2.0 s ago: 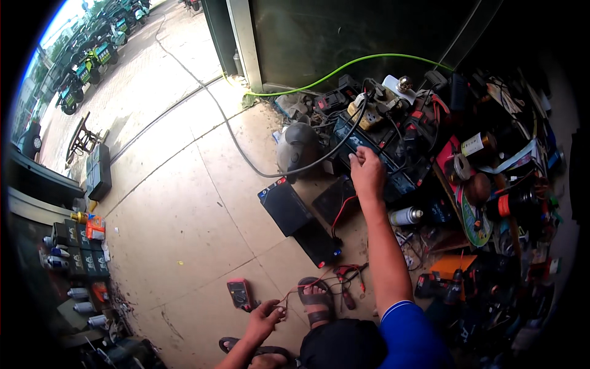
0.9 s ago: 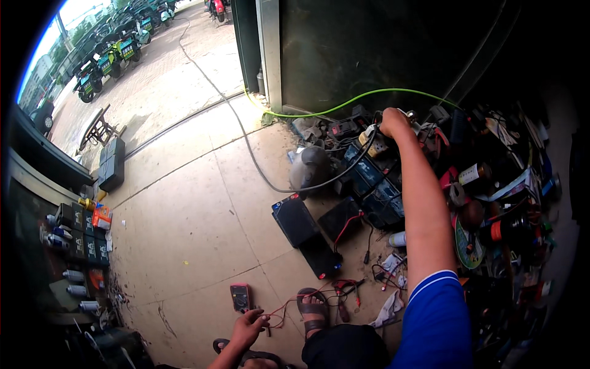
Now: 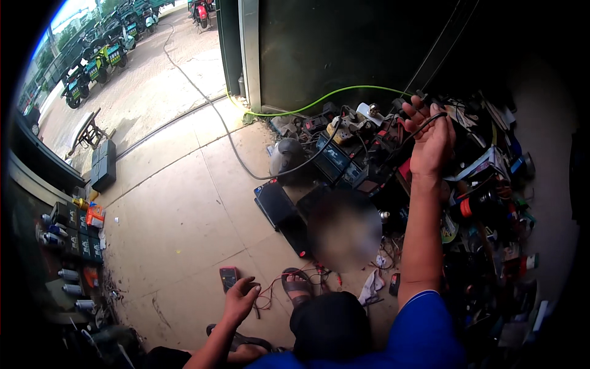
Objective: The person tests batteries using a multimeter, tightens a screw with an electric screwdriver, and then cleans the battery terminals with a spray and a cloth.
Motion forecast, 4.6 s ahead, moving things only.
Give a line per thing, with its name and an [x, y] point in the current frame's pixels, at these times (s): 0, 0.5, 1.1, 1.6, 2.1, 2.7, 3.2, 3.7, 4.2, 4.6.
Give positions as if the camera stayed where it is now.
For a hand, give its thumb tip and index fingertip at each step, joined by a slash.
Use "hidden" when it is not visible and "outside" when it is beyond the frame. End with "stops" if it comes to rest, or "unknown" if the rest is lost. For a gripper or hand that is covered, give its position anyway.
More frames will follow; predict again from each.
red and black test probes with leads: [267, 295] [267, 295] [267, 295] [267, 295] [267, 295] [267, 295] [267, 295] [267, 295] [267, 295] [326, 274]
black battery charger with cord: [392, 166] [356, 310] [105, 290] [207, 336] [205, 309] [297, 274] hidden hidden hidden hidden
left hand: [259, 288]/[254, 278] [344, 287]/[335, 248] [117, 342]/[108, 284] [198, 339]/[186, 324] [217, 343]/[210, 326] [265, 318]/[276, 297] [212, 301]/[214, 290] [217, 319]/[220, 306] [225, 334]/[221, 319] [224, 333]/[217, 318]

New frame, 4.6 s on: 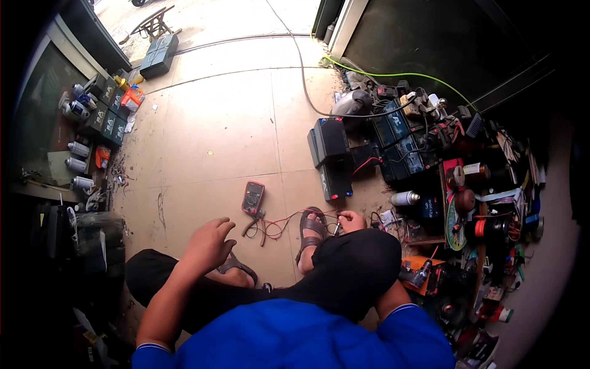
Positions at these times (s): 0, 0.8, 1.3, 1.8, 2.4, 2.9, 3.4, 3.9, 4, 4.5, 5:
red digital multimeter: [253, 197] [244, 198] [173, 154] [55, 199] [180, 198] [233, 184] [236, 187] [238, 190] [240, 190] [240, 193] [241, 196]
red and black test probes with leads: [336, 226] [281, 220] [381, 212] [401, 216] [403, 158] [382, 156] [373, 188] [368, 189] [360, 187] [355, 198] [351, 198]
left hand: [229, 246]/[228, 227] [250, 211]/[235, 203] [168, 158]/[171, 167] [56, 207]/[61, 193] [168, 211]/[179, 195] [224, 195]/[222, 190] [228, 199]/[223, 192] [233, 201]/[226, 193] [235, 201]/[229, 193] [235, 204]/[229, 195] [234, 206]/[228, 198]
right hand: [334, 217]/[335, 213] [289, 219]/[289, 217] [387, 214]/[388, 208] [401, 200]/[407, 198] [391, 151]/[389, 146] [377, 158]/[375, 155] [361, 207]/[370, 188] [365, 188]/[369, 186] [359, 187]/[362, 185] [351, 201]/[359, 193] [346, 206]/[346, 195]

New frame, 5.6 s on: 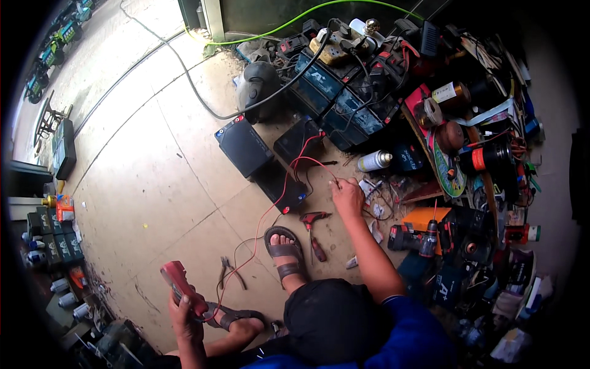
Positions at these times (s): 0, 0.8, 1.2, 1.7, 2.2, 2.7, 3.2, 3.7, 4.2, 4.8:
red digital multimeter: [183, 286] [184, 283] [186, 283] [190, 282] [189, 282] [193, 281] [195, 282] [199, 281] [200, 279] [193, 268]
red and black test probes with leads: [336, 180] [344, 163] [330, 131] [340, 133] [336, 133] [335, 132] [327, 131] [337, 129] [337, 128] [306, 172]
left hand: [186, 297]/[183, 277] [191, 292]/[187, 276] [195, 292]/[192, 279] [198, 291]/[194, 278] [209, 292]/[197, 283] [211, 290]/[198, 284] [213, 291]/[197, 282] [213, 288]/[199, 280] [215, 288]/[200, 280] [204, 273]/[195, 273]
right hand: [338, 182]/[339, 177] [339, 164]/[339, 155] [323, 126]/[325, 121] [332, 129]/[336, 123] [330, 128]/[333, 123] [326, 129]/[329, 122] [321, 124]/[323, 118] [326, 124]/[326, 118] [327, 124]/[327, 118] [296, 173]/[295, 164]

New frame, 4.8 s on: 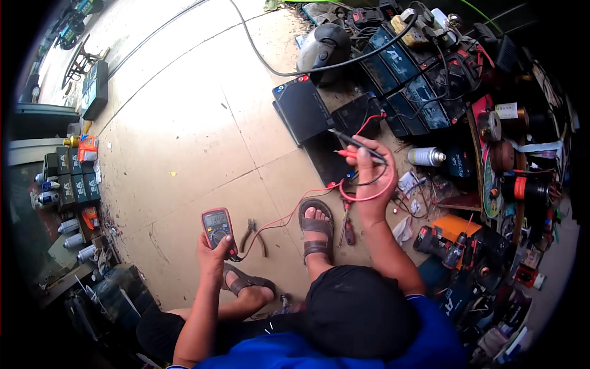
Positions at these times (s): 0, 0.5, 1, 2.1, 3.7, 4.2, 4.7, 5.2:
red digital multimeter: [218, 229] [213, 210] stops
red and black test probes with leads: [358, 149] [271, 225] [277, 227] stops
white cloth: [403, 230] [403, 230] [403, 230] [429, 200] [430, 195] stops
thin black cable with plug: [411, 196] [411, 196] [407, 194] [421, 177] stops
white spray can: [425, 157] [425, 157] [425, 157] [425, 157] [428, 145] stops
red T-handle hex key: [348, 198] [348, 198] [348, 198] [348, 198] [348, 198] [351, 197] [401, 192] [405, 200]
dark red screwdriver: [349, 232] [349, 232] [349, 232] [349, 232] [349, 232] [349, 231] [390, 214] [395, 219]
left hand: [228, 235]/[219, 233] [220, 210]/[215, 212] [210, 221]/[202, 220] [209, 226]/[203, 223] [214, 228]/[205, 225] [216, 227]/[203, 223] [218, 220]/[203, 211] [230, 224]/[220, 213]
right hand: [358, 150]/[357, 141] [289, 222]/[279, 214] [391, 204]/[404, 193] [430, 191]/[440, 193] [418, 140]/[433, 149] [347, 206]/[363, 193] [384, 211]/[390, 208] [393, 219]/[397, 216]

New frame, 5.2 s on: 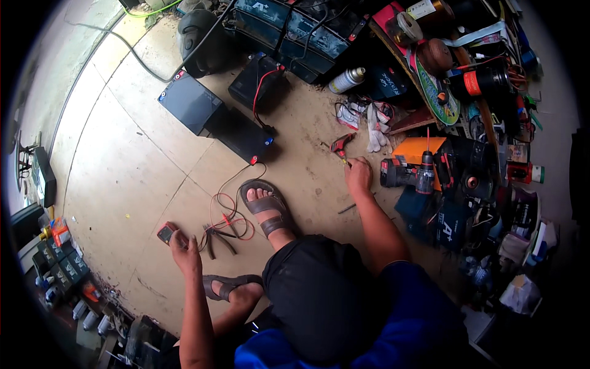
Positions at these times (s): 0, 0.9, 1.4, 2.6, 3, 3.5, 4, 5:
dark red screwdriver: [348, 164] [359, 172] stops
metal T-shaped socket wrench: [349, 208] [336, 179] [324, 149] [320, 135] [324, 142] [330, 150] stops
left hand: [190, 238]/[178, 231] [196, 241]/[183, 236] [229, 229]/[214, 212] [212, 241]/[202, 232] [229, 249]/[224, 250] [228, 240]/[224, 239] [231, 243]/[227, 241] [225, 247]/[216, 238]
right hand: [346, 166]/[350, 161] [342, 190]/[343, 181] [255, 138]/[260, 118] [309, 141]/[311, 131] [333, 161]/[336, 153] [340, 150]/[343, 143] [349, 157]/[351, 154] [409, 167]/[414, 166]

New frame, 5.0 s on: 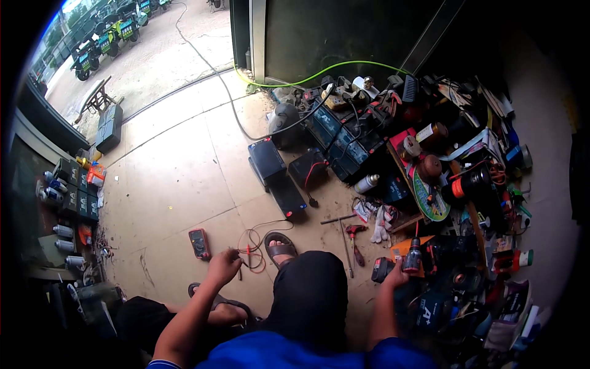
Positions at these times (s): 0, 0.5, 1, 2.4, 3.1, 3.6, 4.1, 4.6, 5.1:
red and black cordless drill: [406, 260] [384, 243] [357, 203] [362, 213] [362, 196] stops
black battery with red lead: [308, 169] [308, 169] [311, 166] hidden hidden hidden [325, 205] [313, 201] [311, 203]
left hand: [242, 261]/[237, 254] [291, 213]/[283, 195] [312, 181]/[299, 152] unknown
right hand: [401, 258]/[406, 258] [372, 252]/[378, 250] [347, 215]/[352, 211] [354, 222]/[362, 219] [360, 210]/[364, 200] stops

